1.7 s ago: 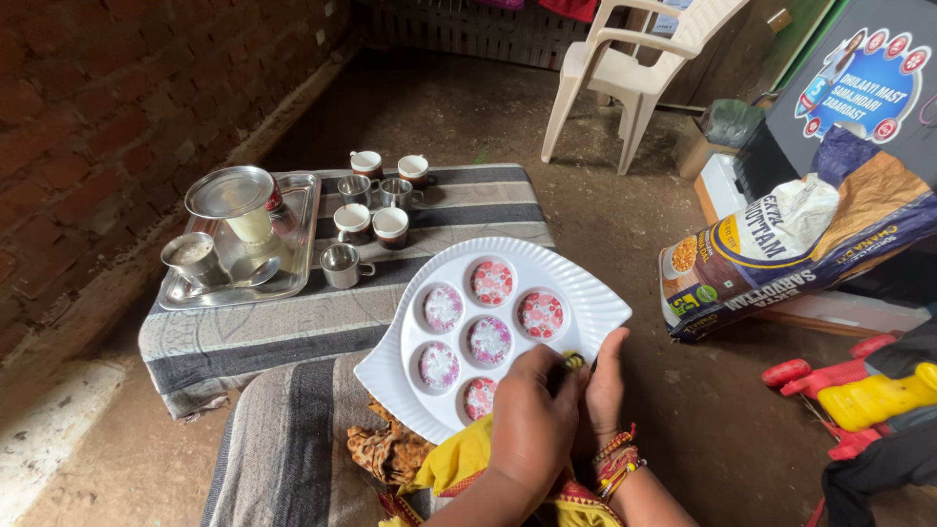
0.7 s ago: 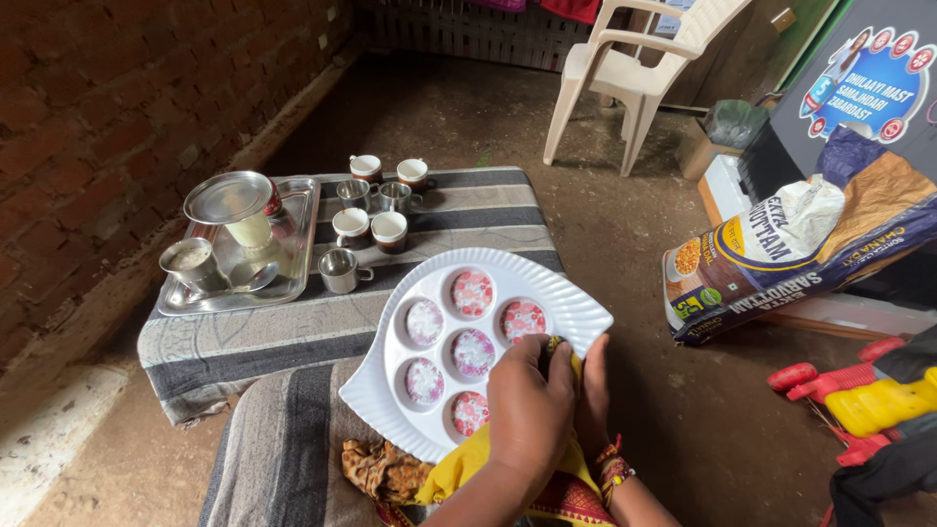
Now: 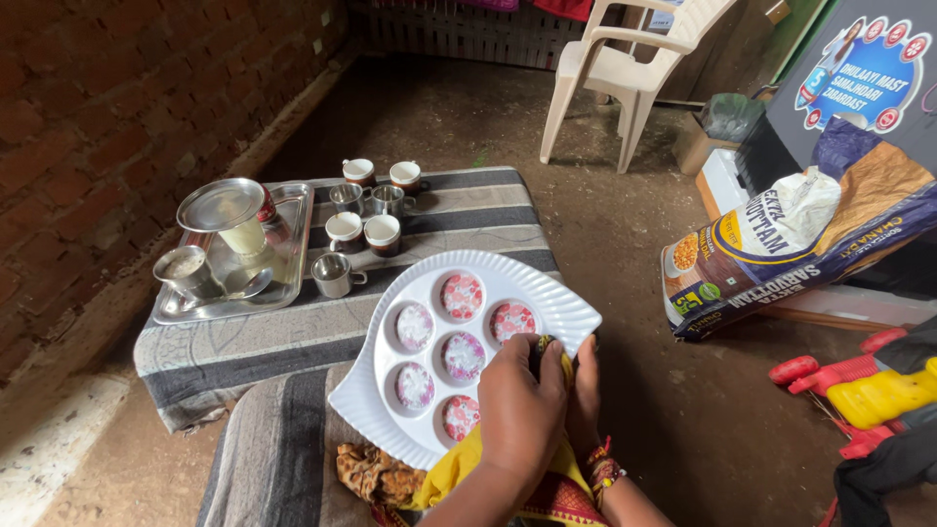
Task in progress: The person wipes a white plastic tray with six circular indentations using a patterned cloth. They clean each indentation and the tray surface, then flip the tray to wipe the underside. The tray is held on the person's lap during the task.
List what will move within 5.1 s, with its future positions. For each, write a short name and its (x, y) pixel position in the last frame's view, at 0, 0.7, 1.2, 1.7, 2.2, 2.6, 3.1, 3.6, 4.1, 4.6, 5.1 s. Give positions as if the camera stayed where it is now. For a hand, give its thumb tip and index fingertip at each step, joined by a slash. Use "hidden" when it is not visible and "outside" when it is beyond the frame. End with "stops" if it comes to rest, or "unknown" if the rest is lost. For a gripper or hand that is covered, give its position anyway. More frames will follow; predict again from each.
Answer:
white plastic tray with round indentations: (464, 353) (462, 351) (459, 353) (468, 353) (479, 347) (484, 359) (482, 360) stops
yellow cloth with red border: (461, 471) (455, 474) (452, 480) (450, 487) (513, 512) (525, 512) (525, 515) (519, 524) (533, 526) stops
left hand: (557, 347)/(546, 351) (554, 350)/(541, 349) (569, 363)/(561, 359) (558, 400)/(547, 374) (547, 424)/(546, 409) (548, 417)/(544, 417) (526, 382)/(516, 404) (567, 414)/(560, 398) (570, 427)/(569, 407) (563, 435)/(579, 405) (560, 431)/(579, 408)
right hand: (592, 345)/(549, 331) (591, 344)/(548, 327) (583, 351)/(559, 329) (600, 336)/(544, 327) (621, 313)/(551, 305) (616, 339)/(558, 323) (598, 351)/(544, 335) (596, 353)/(547, 338) (596, 352)/(548, 336) (603, 355)/(555, 347) (601, 351)/(558, 345)

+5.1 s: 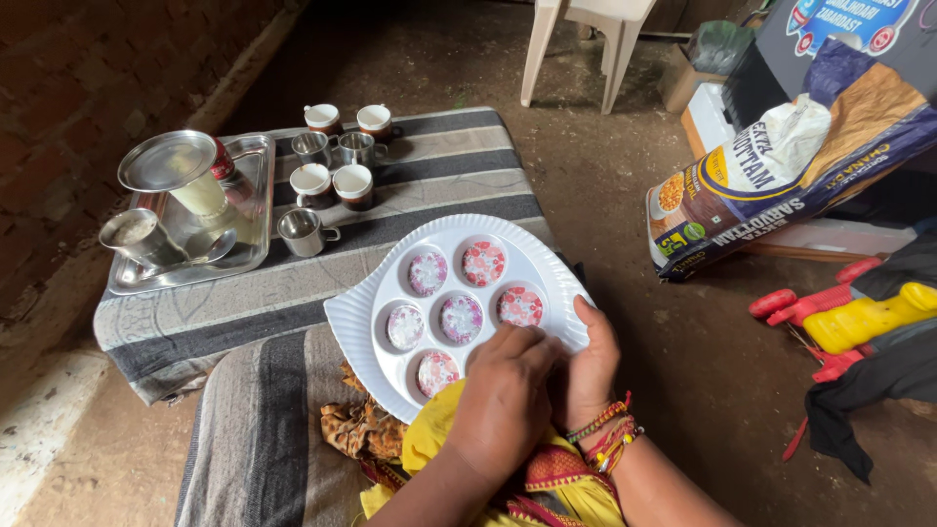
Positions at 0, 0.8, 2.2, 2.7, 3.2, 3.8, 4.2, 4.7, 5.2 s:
white plastic tray with round indentations: (460, 315) (454, 317) (461, 312) (476, 289) stops
yellow cloth with red border: (512, 468) (506, 474) (478, 498) (477, 512) (475, 508) (460, 514) stops
left hand: (542, 376)/(561, 352) (547, 392)/(566, 364) (522, 433)/(530, 421) (485, 462)/(498, 440) (486, 424)/(484, 427) (482, 423)/(491, 405) (492, 415)/(499, 409) (471, 413)/(468, 411) (474, 420)/(476, 408)
right hand: (585, 296)/(541, 292) (585, 296)/(533, 297) (599, 294)/(542, 271) (609, 280)/(567, 246) (599, 283)/(560, 250) stops

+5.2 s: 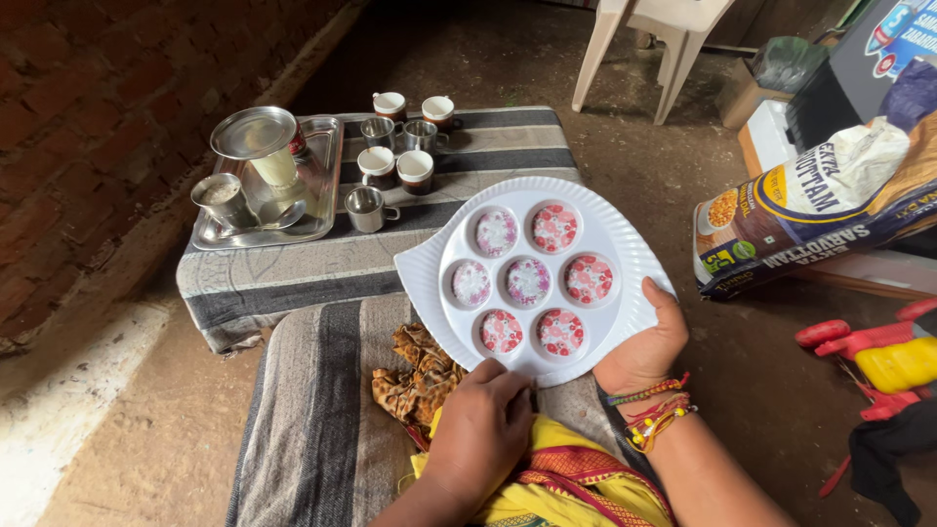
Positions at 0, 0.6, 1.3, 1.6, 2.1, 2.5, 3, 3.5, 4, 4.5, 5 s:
white plastic tray with round indentations: (529, 281) (525, 288) (551, 276) (548, 280) (546, 284) (534, 284) (519, 292) (510, 295) (523, 297) (509, 288) (505, 287)
brown patterned cloth: (414, 378) (414, 378) (414, 378) (458, 373) (501, 348) (545, 329) (592, 326) (531, 352) (443, 342) (398, 363) (409, 331)
yellow cloth with red border: (545, 477) (550, 472) (451, 423) stops
left hand: (525, 402)/(527, 391) (496, 395)/(497, 391) (428, 375)/(420, 375) (428, 369)/(424, 356) (540, 391)/(548, 356) (549, 379)/(563, 355) (575, 342)/(571, 317) (575, 382)/(567, 375) (458, 347)/(461, 302) (412, 320)/(415, 300) (392, 276)/(405, 280)
right hand: (653, 280)/(615, 248) (652, 284)/(612, 251) (676, 279)/(637, 246) (672, 277)/(631, 247) (669, 280)/(624, 251) (655, 282)/(612, 255) (634, 294)/(593, 281) (630, 283)/(594, 267) (659, 275)/(601, 258) (679, 252)/(598, 240) (614, 237)/(590, 222)

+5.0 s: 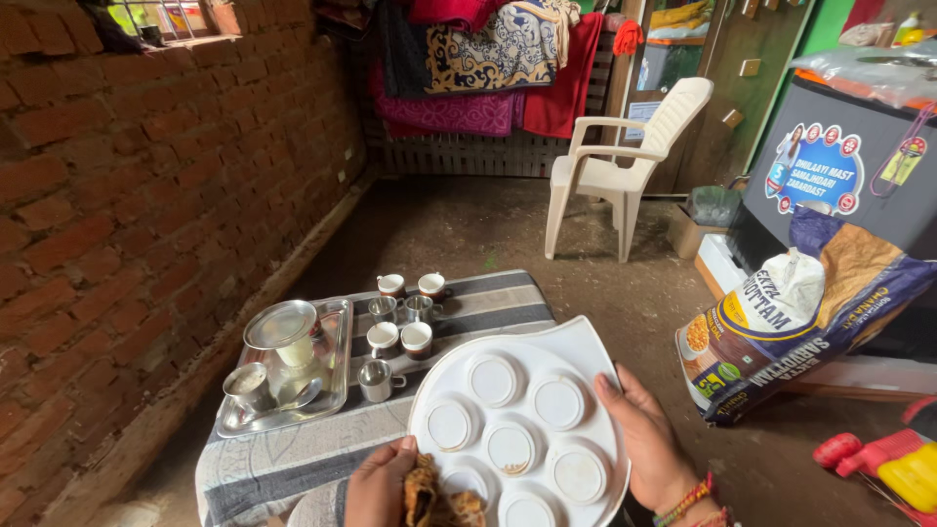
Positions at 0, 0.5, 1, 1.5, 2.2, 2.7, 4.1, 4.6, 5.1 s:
white plastic tray with round indentations: (517, 439) (545, 440) (568, 419) (552, 487) (563, 519) (567, 510) (582, 509) stops
brown patterned cloth: (436, 499) outside outside stops
left hand: (409, 439)/(421, 441) (398, 473)/(387, 483) outside outside outside outside outside/(523, 509) outside outside
right hand: (605, 384)/(583, 372) (637, 388)/(612, 383) (670, 396)/(649, 375) (616, 413)/(588, 411) (585, 458)/(574, 426) (579, 492)/(569, 447) (578, 520)/(568, 474) stops

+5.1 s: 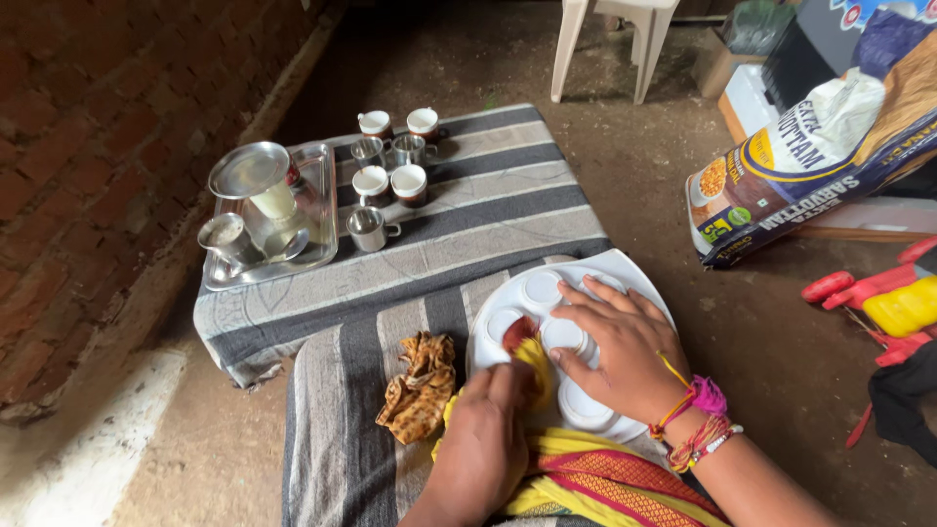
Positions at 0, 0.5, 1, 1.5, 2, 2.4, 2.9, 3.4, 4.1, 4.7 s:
yellow cloth with red border: (568, 465) (577, 480) (582, 470) (589, 468) (586, 467) (585, 466) (572, 472) (560, 462) (562, 463) (574, 468)
left hand: (511, 418)/(525, 371) (504, 420)/(494, 407) (517, 389)/(515, 360) (532, 389)/(538, 376) (520, 394)/(538, 373) (522, 385)/(535, 377) (483, 400)/(484, 389) (492, 400)/(499, 374) (492, 395)/(497, 359) (501, 442)/(506, 426)

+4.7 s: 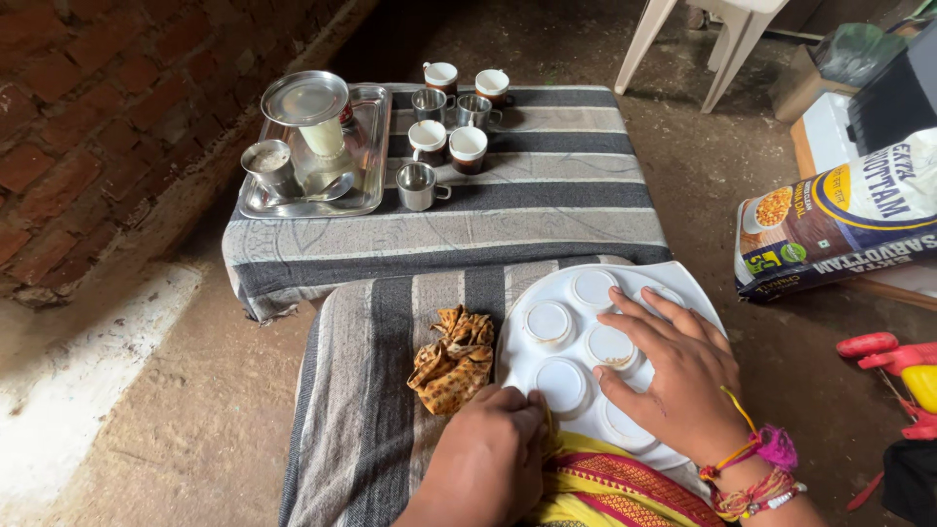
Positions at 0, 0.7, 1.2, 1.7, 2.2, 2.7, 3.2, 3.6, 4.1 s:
white plastic tray with round indentations: (609, 356) (614, 352) (625, 351) (635, 348) (632, 348) (632, 352) (628, 350) (617, 356) (611, 354)
yellow cloth with red border: (608, 486) (608, 488) (618, 496) (614, 496) (613, 497) (612, 501) (615, 505) (602, 495) (605, 495)
left hand: (532, 442)/(540, 426) (549, 403)/(547, 385) (599, 389)/(577, 382) (580, 373)/(564, 373) (594, 382)/(559, 386) (591, 393)/(559, 390) (592, 414)/(565, 389) (518, 390)/(501, 381) (537, 421)/(539, 412)

